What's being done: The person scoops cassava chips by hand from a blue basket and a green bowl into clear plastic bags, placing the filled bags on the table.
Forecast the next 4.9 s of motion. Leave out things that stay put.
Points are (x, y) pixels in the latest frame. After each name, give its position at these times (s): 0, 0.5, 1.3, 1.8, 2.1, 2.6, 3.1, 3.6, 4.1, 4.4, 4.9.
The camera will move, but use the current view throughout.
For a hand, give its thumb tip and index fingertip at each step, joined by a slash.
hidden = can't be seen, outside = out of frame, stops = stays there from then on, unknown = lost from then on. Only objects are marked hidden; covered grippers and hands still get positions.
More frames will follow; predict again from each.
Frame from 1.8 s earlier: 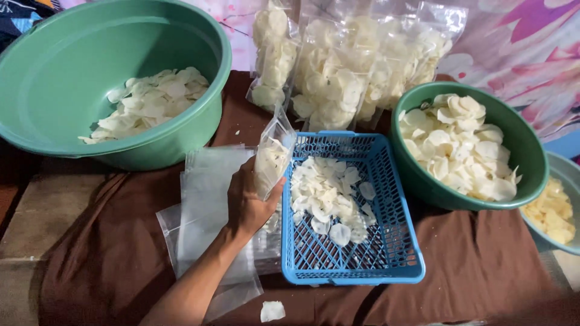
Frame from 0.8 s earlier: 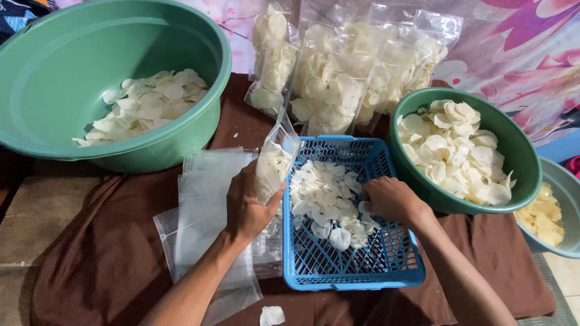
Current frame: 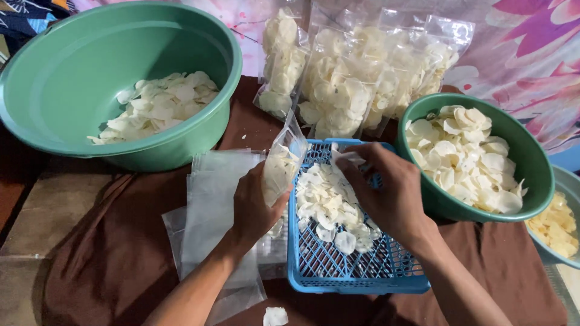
clear plastic bag of cassava chips: (282, 166) (282, 166) (270, 159) (269, 160) (269, 160) (268, 158) (267, 161) (271, 167) (279, 170) stops
small handful of white cassava chips: (348, 159) (302, 138) hidden hidden hidden hidden hidden hidden hidden hidden hidden
small handful of white cassava chips: hidden hidden hidden (325, 176) (332, 177) (326, 177) (311, 176) (332, 168) (346, 147) (321, 145) hidden
right hand: (342, 165)/(342, 155) (302, 132)/(302, 125) (335, 163)/(340, 164) (331, 180)/(327, 176) (332, 178)/(332, 174) (327, 185)/(329, 183) (308, 193)/(309, 187) (328, 167)/(329, 166) (320, 148)/(324, 145) (312, 153)/(298, 139) (327, 161)/(300, 140)

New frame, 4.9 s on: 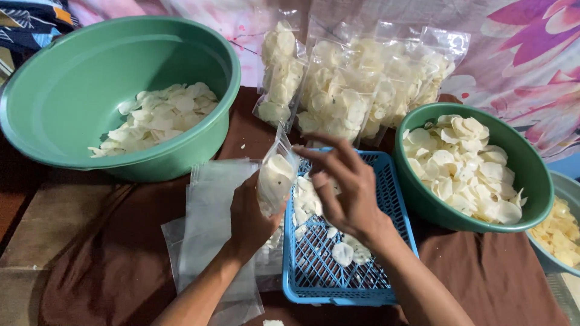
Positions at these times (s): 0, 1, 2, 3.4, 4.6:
clear plastic bag of cassava chips: (276, 177) (260, 172) (268, 165) (270, 167) (276, 177)
small handful of white cassava chips: hidden hidden (336, 190) (328, 179) (289, 155)
left hand: (288, 200)/(262, 172) (292, 205)/(270, 192) (287, 194)/(259, 173) (289, 195)/(265, 173) (291, 198)/(265, 175)
right hand: (320, 170)/(295, 150) (320, 156)/(322, 155) (333, 199)/(335, 189) (318, 181)/(322, 179) (293, 149)/(295, 143)

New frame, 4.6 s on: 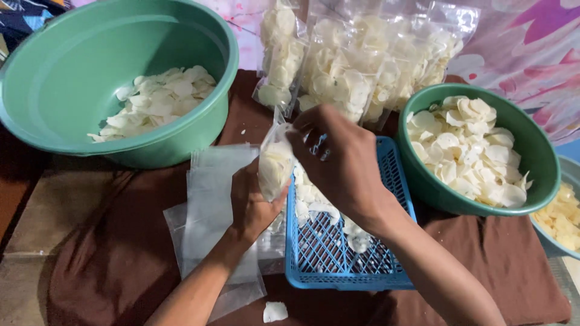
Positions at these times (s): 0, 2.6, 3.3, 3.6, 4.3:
clear plastic bag of cassava chips: (275, 160) (315, 77) stops
double handful of white cassava chips: hidden (468, 136) (445, 167) (447, 164) (453, 147)
left hand: (290, 182)/(264, 158) (320, 88)/(299, 57) (458, 145)/(419, 131) (471, 136)/(418, 140) (467, 127)/(426, 138)
right hand: (293, 130)/(294, 123) (392, 222)/(371, 198) (464, 158)/(467, 153) (460, 151)/(484, 164) (450, 148)/(473, 154)

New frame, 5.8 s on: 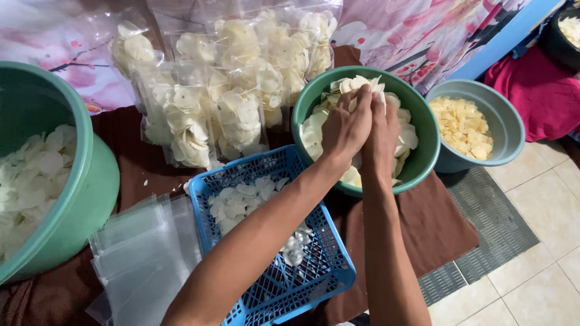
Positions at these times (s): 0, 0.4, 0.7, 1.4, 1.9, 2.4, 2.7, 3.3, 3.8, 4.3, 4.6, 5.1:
double handful of white cassava chips: (364, 98) (297, 118) (273, 189) (286, 243) (286, 243) (286, 243) (286, 243) (286, 243) (286, 243) (286, 243) (286, 243) hidden
double handful of white cassava chips: hidden (359, 100) (359, 100) (359, 100) (363, 106) (363, 107) (353, 101) (358, 101) (371, 84) (296, 100) (256, 187) (254, 217)
left hand: (371, 87)/(359, 93) (280, 123)/(289, 116) (262, 181)/(263, 175) (334, 148)/(320, 126) (354, 82)/(338, 92) (355, 91)/(335, 90) (353, 100)/(331, 104) (365, 94)/(342, 106) (375, 77)/(354, 85) (304, 106)/(289, 97) (260, 182)/(246, 168) (255, 230)/(249, 213)
right hand: (377, 90)/(371, 91) (295, 123)/(310, 111) (266, 196)/(275, 173) (314, 224)/(306, 196) (378, 98)/(392, 112) (375, 98)/(391, 111) (355, 103)/(372, 107) (366, 101)/(374, 109) (383, 93)/(378, 100) (316, 121)/(316, 116) (275, 181)/(277, 168) (281, 225)/(274, 202)

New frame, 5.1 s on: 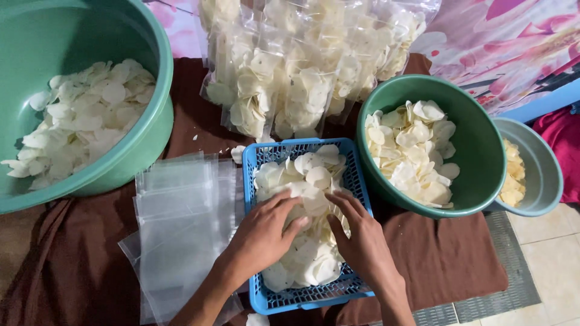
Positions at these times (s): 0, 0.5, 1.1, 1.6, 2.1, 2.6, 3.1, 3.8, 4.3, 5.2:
empty clear plastic bag: (180, 231) (180, 231) (180, 231) (180, 231) (180, 231) (180, 231) (180, 231) (181, 230) (242, 181) (216, 135)
double handful of white cassava chips: (309, 206) (325, 201) (325, 201) (325, 201) (325, 201) (325, 201) hidden hidden hidden hidden
double handful of white cassava chips: (410, 163) (410, 163) (404, 153) (430, 120) (441, 89) (347, 136) (310, 187) (299, 196) stops
left hand: (304, 219)/(297, 201) (410, 164)/(396, 139) (417, 136)/(378, 131) (441, 116)/(418, 109) (457, 81)/(429, 73) (358, 139)/(333, 120) (318, 212)/(316, 190) (222, 230)/(173, 207) (258, 213)/(272, 208) (249, 176)/(243, 185)
right hand: (331, 221)/(328, 197) (445, 152)/(460, 158) (412, 144)/(410, 170) (442, 119)/(440, 125) (458, 94)/(460, 91) (355, 150)/(372, 131) (313, 219)/(320, 189) (310, 219)/(321, 196) (310, 197)/(299, 184) (264, 177)/(278, 180)

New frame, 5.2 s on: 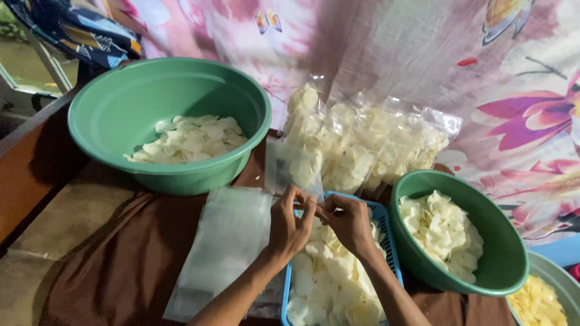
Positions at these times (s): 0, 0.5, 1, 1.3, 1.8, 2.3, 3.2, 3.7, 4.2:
empty clear plastic bag: (294, 169) (293, 177) (283, 184) (303, 165) (364, 211) (335, 219) (319, 195) (280, 184) (285, 193)
left hand: (313, 198)/(305, 204) (293, 196)/(293, 212) (315, 209)/(304, 222) (329, 213)/(317, 222) (382, 273)/(374, 279) (325, 209)/(347, 191) (312, 237)/(302, 185) (296, 220)/(278, 186) (294, 224)/(280, 187)
right hand: (315, 211)/(326, 215) (327, 197)/(329, 192) (322, 197)/(320, 199) (328, 195)/(323, 164) (356, 173)/(348, 153) (309, 216)/(306, 187) (317, 207)/(342, 151) (335, 198)/(332, 199) (336, 221)/(354, 216)

